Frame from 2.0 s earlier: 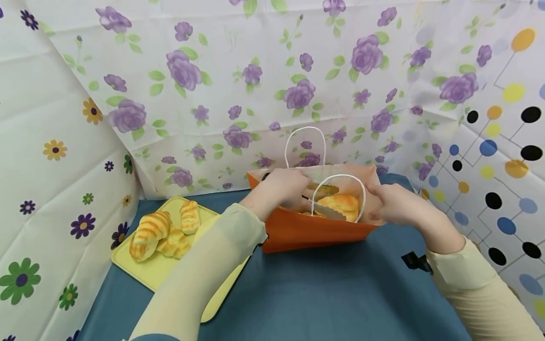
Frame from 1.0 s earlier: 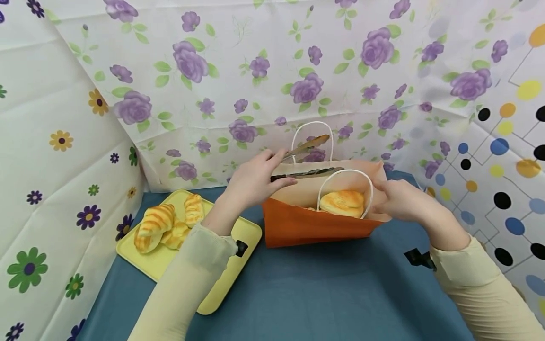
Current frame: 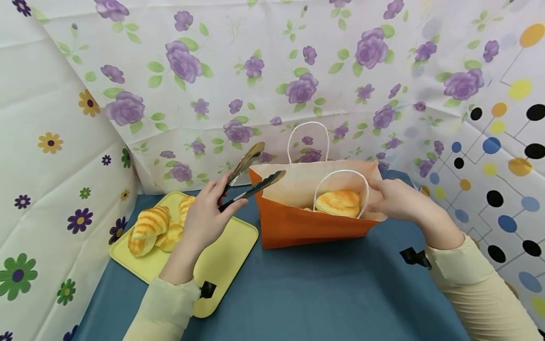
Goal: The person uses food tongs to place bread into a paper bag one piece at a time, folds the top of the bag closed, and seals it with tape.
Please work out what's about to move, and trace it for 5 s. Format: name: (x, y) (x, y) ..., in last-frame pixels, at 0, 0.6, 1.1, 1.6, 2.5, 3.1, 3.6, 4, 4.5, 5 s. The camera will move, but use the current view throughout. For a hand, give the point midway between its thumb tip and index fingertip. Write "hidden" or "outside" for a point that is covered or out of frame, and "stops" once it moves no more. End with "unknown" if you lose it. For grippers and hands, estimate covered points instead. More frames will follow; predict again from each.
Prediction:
metal food tongs: (244, 180) (193, 212) (168, 234) (133, 240) (135, 236) (136, 237) (136, 236) (135, 236) (129, 234) (134, 230)
left hand: (236, 187) (189, 218) (164, 238) (128, 243) (129, 239) (132, 240) (133, 241) (131, 241) (124, 239) (129, 235)

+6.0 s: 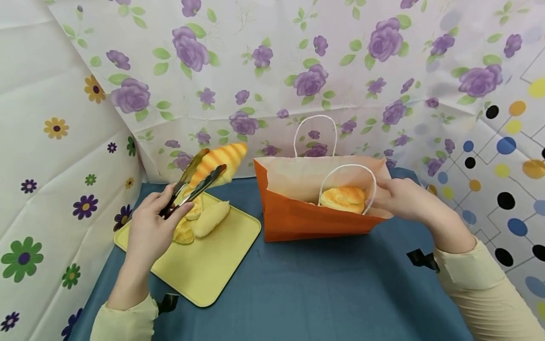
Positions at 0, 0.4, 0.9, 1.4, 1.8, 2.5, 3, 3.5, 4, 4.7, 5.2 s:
metal food tongs: (189, 186) (217, 178) (250, 174) (267, 180) (271, 176) (279, 180) (279, 182) (271, 179) (272, 175) (223, 172) (179, 198)
large striped croissant: (217, 165) (251, 160) (285, 163) (297, 176) (299, 176) (298, 185) (296, 187) (301, 201) stops
left hand: (184, 193) (209, 185) (242, 179) (257, 182) (262, 178) (267, 189) (264, 191) (268, 182) (264, 175) (216, 176) (175, 203)

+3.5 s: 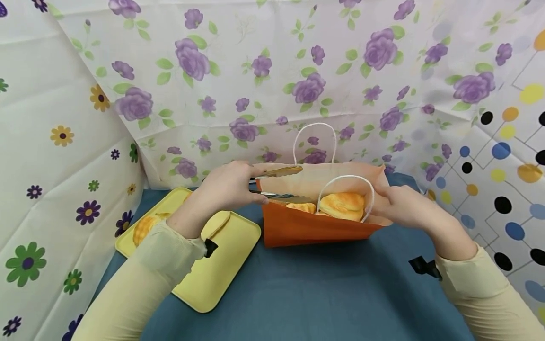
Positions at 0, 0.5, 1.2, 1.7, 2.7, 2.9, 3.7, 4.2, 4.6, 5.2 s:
metal food tongs: (271, 184) (271, 180) (223, 177) (180, 203) (126, 243) (127, 244) (129, 243) (128, 245) (127, 246) (129, 238)
round crosshatched bun: (146, 228) (146, 228) (146, 228) (146, 228) (146, 228) (146, 228) (148, 224) (148, 225) (147, 225) (147, 217)
left hand: (267, 186) (264, 180) (217, 181) (176, 208) (116, 246) (117, 247) (123, 247) (120, 249) (120, 250) (121, 242)

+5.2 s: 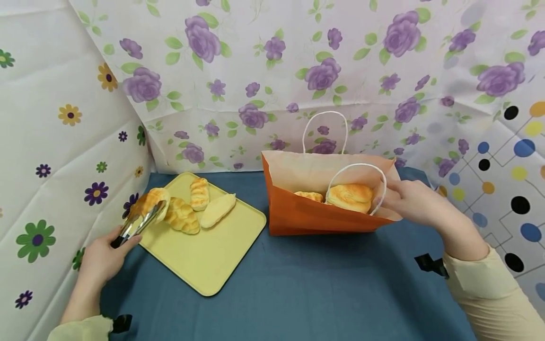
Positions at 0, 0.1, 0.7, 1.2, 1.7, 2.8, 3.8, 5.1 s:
metal food tongs: (136, 222) (137, 221) (144, 219) (151, 213) (163, 206) (197, 184) (254, 169) (283, 164)
round crosshatched bun: (156, 204) (158, 203) (165, 201) (172, 194) (184, 187) (224, 164) (286, 155) (305, 169)
left hand: (129, 225) (129, 225) (136, 222) (145, 217) (158, 210) (191, 189) (244, 175) (272, 165)

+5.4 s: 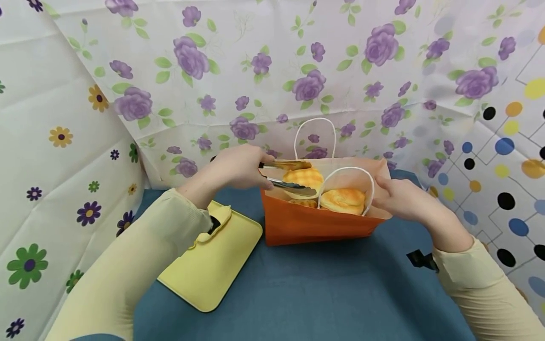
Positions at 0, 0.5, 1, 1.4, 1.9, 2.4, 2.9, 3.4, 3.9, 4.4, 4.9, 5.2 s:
metal food tongs: (282, 175) (285, 180) (287, 189) (289, 189) (300, 187) (298, 188) (296, 184) (293, 190) (291, 185) (287, 178) (275, 170) (248, 169)
round crosshatched bun: (303, 182) (299, 188) (299, 198) (299, 199) (308, 195) (306, 197) (305, 197) (301, 197) stops
left hand: (272, 175) (275, 177) (274, 187) (274, 187) (284, 187) (284, 191) (283, 187) (280, 188) (280, 187) (281, 182) (264, 170) (240, 172)

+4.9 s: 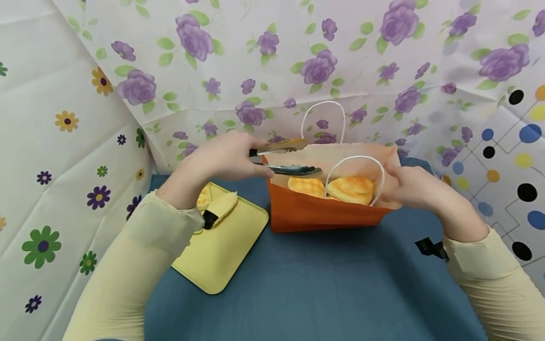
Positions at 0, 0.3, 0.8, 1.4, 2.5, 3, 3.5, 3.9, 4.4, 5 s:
metal food tongs: (281, 158) (253, 157) (204, 186) (178, 213) (191, 204) (196, 201) (198, 200) (198, 199) (198, 195) (199, 177)
small ridged bread roll: (204, 196) (204, 196) (204, 196) (204, 196) (204, 196) (204, 196) (198, 192) (201, 190) (203, 185) (207, 162)
left hand: (270, 159) (246, 161) (199, 191) (172, 219) (191, 217) (198, 213) (199, 212) (198, 212) (198, 208) (200, 190)

